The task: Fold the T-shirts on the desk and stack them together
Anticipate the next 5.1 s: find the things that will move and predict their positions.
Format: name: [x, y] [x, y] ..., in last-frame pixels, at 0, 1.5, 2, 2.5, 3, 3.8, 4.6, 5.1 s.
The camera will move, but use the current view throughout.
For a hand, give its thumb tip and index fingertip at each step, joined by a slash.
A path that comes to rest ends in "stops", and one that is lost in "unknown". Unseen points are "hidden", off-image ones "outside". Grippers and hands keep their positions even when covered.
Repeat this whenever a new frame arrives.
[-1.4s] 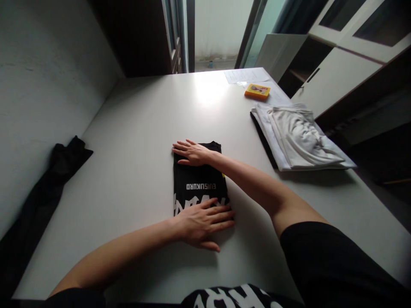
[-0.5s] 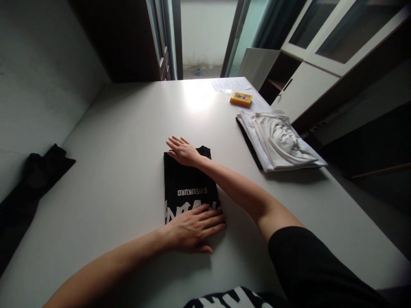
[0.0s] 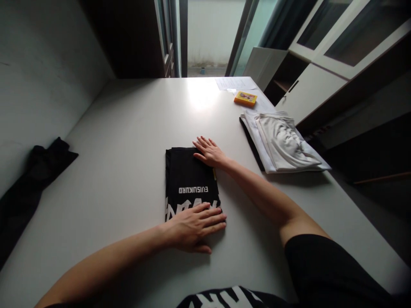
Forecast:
right hand: [194, 155]/[193, 142] [206, 213]/[204, 187] [215, 250]/[199, 226] [224, 240]/[207, 225] [206, 181]/[203, 164] [205, 165]/[207, 159] [196, 171]/[195, 169] [197, 167]/[200, 173]

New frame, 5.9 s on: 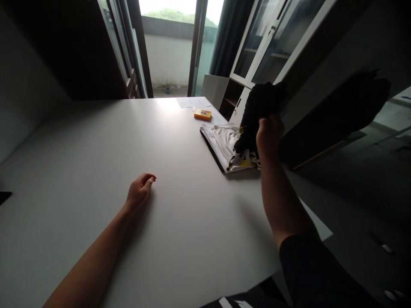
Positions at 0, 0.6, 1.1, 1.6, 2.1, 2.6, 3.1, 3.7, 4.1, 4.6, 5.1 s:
black T-shirt with white and yellow print: [253, 124] [233, 145] [232, 145] [236, 146] stops
black Nike T-shirt: [4, 197] [4, 197] [4, 197] outside [75, 247] [133, 214] [170, 226] [167, 216] [164, 217] [166, 219] [163, 222]
left hand: [153, 178]/[155, 179] [155, 179]/[158, 180] [134, 181]/[136, 181] outside [138, 197]/[133, 187] [144, 216]/[144, 202] [136, 174]/[132, 169] [131, 169]/[130, 169] [125, 161]/[131, 162] [134, 165]/[136, 163] [115, 165]/[117, 167]
right hand: [262, 119]/[257, 122] [240, 134]/[241, 132] [228, 137]/[232, 132] [213, 156]/[210, 155] [161, 162]/[159, 162] [163, 156]/[162, 154] [166, 157]/[167, 158] [174, 148]/[179, 154] [158, 162]/[158, 171] [170, 158]/[165, 152] [153, 169]/[154, 175]

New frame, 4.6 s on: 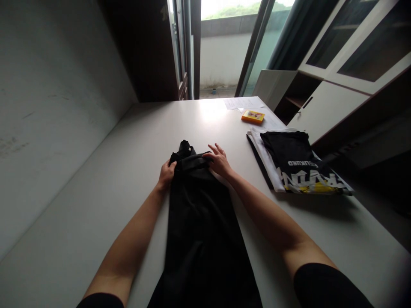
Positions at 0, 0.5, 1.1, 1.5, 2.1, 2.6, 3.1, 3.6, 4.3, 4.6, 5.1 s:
black Nike T-shirt: [200, 222] [199, 225] [201, 230] [188, 209] [182, 190] [176, 186] [170, 182] [167, 181] [178, 192] [183, 208] [188, 204]
left hand: [177, 161]/[178, 160] [162, 158]/[163, 160] [179, 184]/[177, 178] [136, 170]/[137, 166] [171, 194]/[186, 185] [167, 212]/[171, 219] [122, 193]/[126, 194] [132, 199]/[128, 201] [130, 213]/[132, 208] [147, 232]/[149, 233] [179, 203]/[181, 186]
right hand: [209, 160]/[205, 154] [193, 170]/[192, 175] [187, 165]/[189, 165] [221, 145]/[221, 151] [217, 151]/[214, 152] [204, 175]/[204, 160] [207, 179]/[200, 172] [178, 221]/[176, 203] [221, 234]/[222, 230] [212, 202]/[213, 202] [225, 155]/[227, 150]

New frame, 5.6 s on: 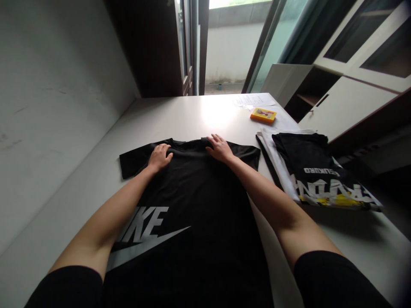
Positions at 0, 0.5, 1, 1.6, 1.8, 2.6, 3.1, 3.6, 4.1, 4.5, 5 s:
black Nike T-shirt: [189, 210] [189, 200] [189, 200] [189, 200] [189, 200] [182, 201] [176, 207] [158, 211] [161, 207] [157, 207] [159, 202]
left hand: [172, 154]/[171, 148] [173, 156]/[169, 147] [180, 151]/[179, 143] [203, 174]/[204, 160] [208, 180]/[210, 165] [263, 301]/[265, 299] [211, 288]/[217, 295] [178, 282]/[184, 288] [179, 290]/[184, 289] outside/[185, 289] [198, 289]/[204, 267]
right hand: [207, 148]/[207, 139] [204, 155]/[204, 146] [220, 156]/[221, 147] [232, 151]/[238, 143] [239, 150]/[246, 144] [238, 139]/[238, 131] [206, 132]/[206, 125] [181, 135]/[181, 131] unknown

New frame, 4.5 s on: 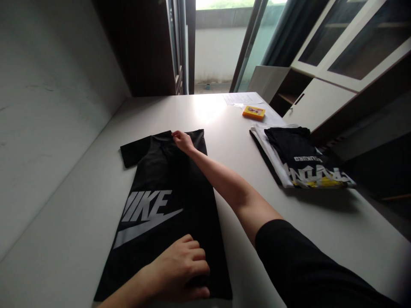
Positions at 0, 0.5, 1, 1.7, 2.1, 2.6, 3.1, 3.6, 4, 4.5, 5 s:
black Nike T-shirt: [175, 200] [177, 195] [177, 195] [177, 195] [179, 198] [178, 202] [202, 197] [204, 196] [203, 193] stops
left hand: [207, 295]/[204, 276] [217, 274]/[220, 253] [218, 270]/[223, 241] [220, 273]/[219, 231] [134, 251]/[123, 240] [143, 265]/[138, 272] [217, 271]/[229, 265] [226, 279]/[232, 262] [236, 300]/[239, 258] [234, 301]/[238, 257] [232, 299]/[238, 258]
right hand: [174, 138]/[173, 136] [188, 141]/[193, 135] [190, 136]/[197, 130] [182, 142]/[190, 134] [135, 157]/[137, 148] [144, 136]/[145, 138] [208, 129]/[208, 132] [214, 135]/[213, 134] [209, 135]/[209, 132] [191, 136]/[195, 130] [190, 145]/[193, 137]

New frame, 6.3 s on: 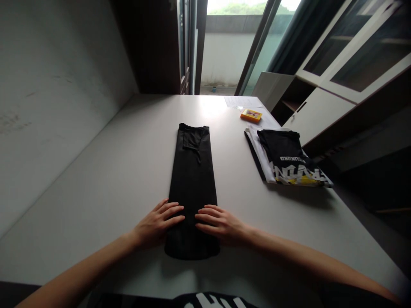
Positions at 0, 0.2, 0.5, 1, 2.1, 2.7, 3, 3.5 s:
black Nike T-shirt: [193, 181] [192, 182] [197, 213] [197, 188] [192, 180] stops
left hand: [169, 229]/[184, 220] [172, 228]/[186, 225] [169, 243]/[176, 260] [181, 158]/[179, 156] [188, 183]/[189, 169] [191, 186]/[192, 173] [180, 162]/[177, 152] [178, 166]/[173, 152]
right hand: [209, 234]/[196, 228] [206, 234]/[195, 229] [220, 247]/[235, 247] [209, 152]/[208, 155] [194, 195]/[191, 179] [199, 168]/[199, 157] [207, 172]/[210, 162] [207, 171]/[207, 169]

